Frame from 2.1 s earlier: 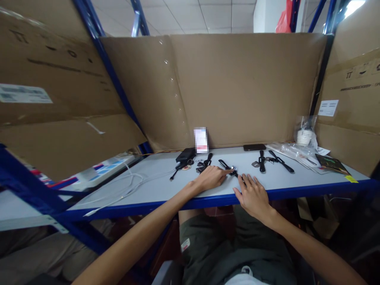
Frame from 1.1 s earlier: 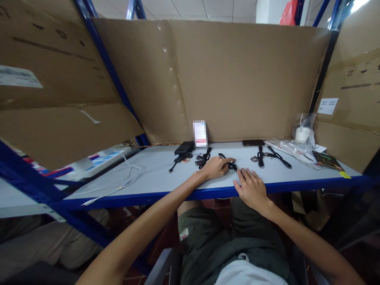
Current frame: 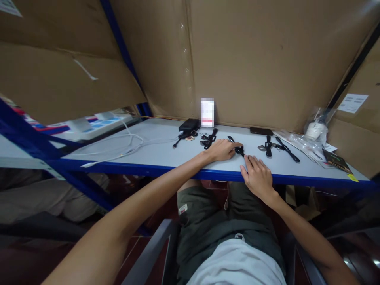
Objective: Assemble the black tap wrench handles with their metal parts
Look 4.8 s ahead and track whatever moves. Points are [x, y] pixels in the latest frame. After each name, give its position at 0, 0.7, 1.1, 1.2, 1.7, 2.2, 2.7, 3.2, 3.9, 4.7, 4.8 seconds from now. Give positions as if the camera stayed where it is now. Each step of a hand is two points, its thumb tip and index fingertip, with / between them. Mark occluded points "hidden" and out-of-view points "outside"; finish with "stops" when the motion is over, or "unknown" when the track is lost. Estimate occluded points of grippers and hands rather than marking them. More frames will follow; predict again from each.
black two-handled tool body: [239, 150] [239, 150] [238, 150] [238, 150] [240, 151] [241, 149] [241, 150] [246, 154] [240, 150] stops
left hand: [232, 150]/[240, 145] [231, 151]/[238, 147] [231, 150]/[237, 146] [232, 150]/[236, 147] [241, 145]/[236, 148] [222, 139]/[219, 135] [225, 138]/[222, 136] [249, 144]/[250, 145] [228, 133]/[226, 128] unknown

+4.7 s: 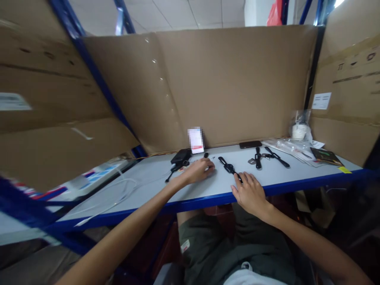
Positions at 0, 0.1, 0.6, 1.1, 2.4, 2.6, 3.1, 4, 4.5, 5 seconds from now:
black two-handled tool body: [229, 168] [230, 168] [236, 166] [226, 162] [220, 156] [220, 155] [219, 155] [226, 155] stops
black two-handled tool body: [205, 157] [205, 157] [205, 157] [205, 157] [205, 157] [205, 157] [198, 158] [228, 151] stops
black two-handled tool body: [258, 157] [258, 157] [258, 157] [258, 157] [258, 154] [260, 157] [260, 154] [242, 173] [223, 169] [225, 170]
slotted metal blade: [252, 162] [252, 162] [252, 162] [252, 162] [252, 162] [252, 162] [252, 162] [252, 162] [252, 162] [261, 179]
right hand: [233, 185]/[235, 174] [232, 185]/[235, 174] [234, 185]/[235, 175] [233, 185]/[234, 176] [255, 161]/[260, 158] [262, 164]/[264, 158] [262, 164]/[259, 155] [254, 173]/[246, 171] [257, 149]/[252, 147] [264, 191]/[258, 182]

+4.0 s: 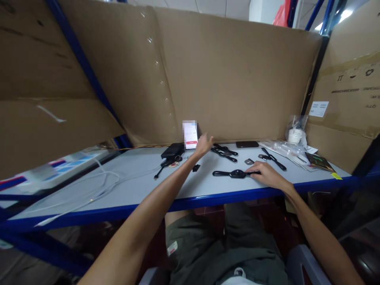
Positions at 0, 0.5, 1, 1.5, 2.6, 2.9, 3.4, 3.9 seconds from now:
black two-handled tool body: [237, 173] [218, 168] [221, 169] [224, 172] [225, 176] [224, 176] [222, 178] [222, 186]
slotted metal blade: [249, 162] [249, 162] [259, 180] [259, 180] [225, 163] [224, 165] [221, 159] [219, 168]
left hand: [215, 139]/[211, 135] [197, 145]/[198, 143] [220, 178]/[220, 166] [222, 187]/[224, 171] [220, 187]/[220, 181] [220, 186]/[220, 180] [216, 189]/[216, 178] [215, 193]/[214, 167]
right hand: [252, 174]/[244, 172] [256, 150]/[251, 148] [262, 192]/[255, 183] [265, 180]/[260, 180] [224, 164]/[227, 162] [223, 166]/[227, 161] [218, 157]/[221, 156] [220, 166]/[215, 164]

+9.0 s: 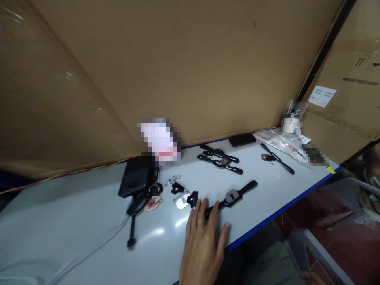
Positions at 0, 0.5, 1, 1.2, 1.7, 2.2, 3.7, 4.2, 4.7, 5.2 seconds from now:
small black cap plate: [267, 158] [267, 158] [267, 158] [267, 158] [267, 158] [267, 158] [253, 172] [232, 193] stops
left hand: [224, 222]/[219, 202] [223, 222]/[220, 202] [223, 223]/[219, 203] [222, 223]/[218, 201] [222, 219]/[218, 199] [231, 202]/[228, 186] stops

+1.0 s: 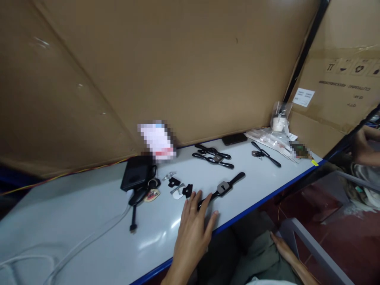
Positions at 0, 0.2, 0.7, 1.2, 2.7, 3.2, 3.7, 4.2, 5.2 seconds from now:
small black cap plate: [256, 154] [256, 154] [256, 154] [256, 154] [240, 165] [222, 184] stops
left hand: [214, 211]/[211, 194] [213, 211]/[209, 192] [213, 207]/[209, 190] [221, 193]/[219, 179] stops

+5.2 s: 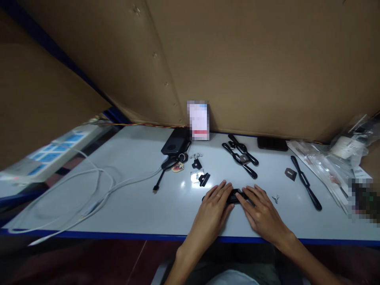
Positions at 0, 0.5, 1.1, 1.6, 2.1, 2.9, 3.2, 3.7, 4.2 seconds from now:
small silver thumb screw: [275, 199] [275, 199] [275, 199] [275, 198] [275, 197] [235, 191] [235, 191] [233, 188] [235, 187]
left hand: [231, 203]/[236, 186] [228, 203]/[237, 195] [228, 202]/[237, 196] [228, 202]/[235, 196] [228, 202]/[236, 197] [227, 202]/[238, 195] [227, 202]/[239, 194] [231, 201]/[235, 189] [233, 199]/[235, 189]
right hand: [247, 204]/[234, 194] [248, 204]/[235, 194] [247, 204]/[235, 193] [273, 191]/[265, 183] [276, 198]/[273, 193] [238, 191]/[236, 193] [237, 189]/[235, 193] [237, 189]/[233, 195] [236, 188]/[234, 191]

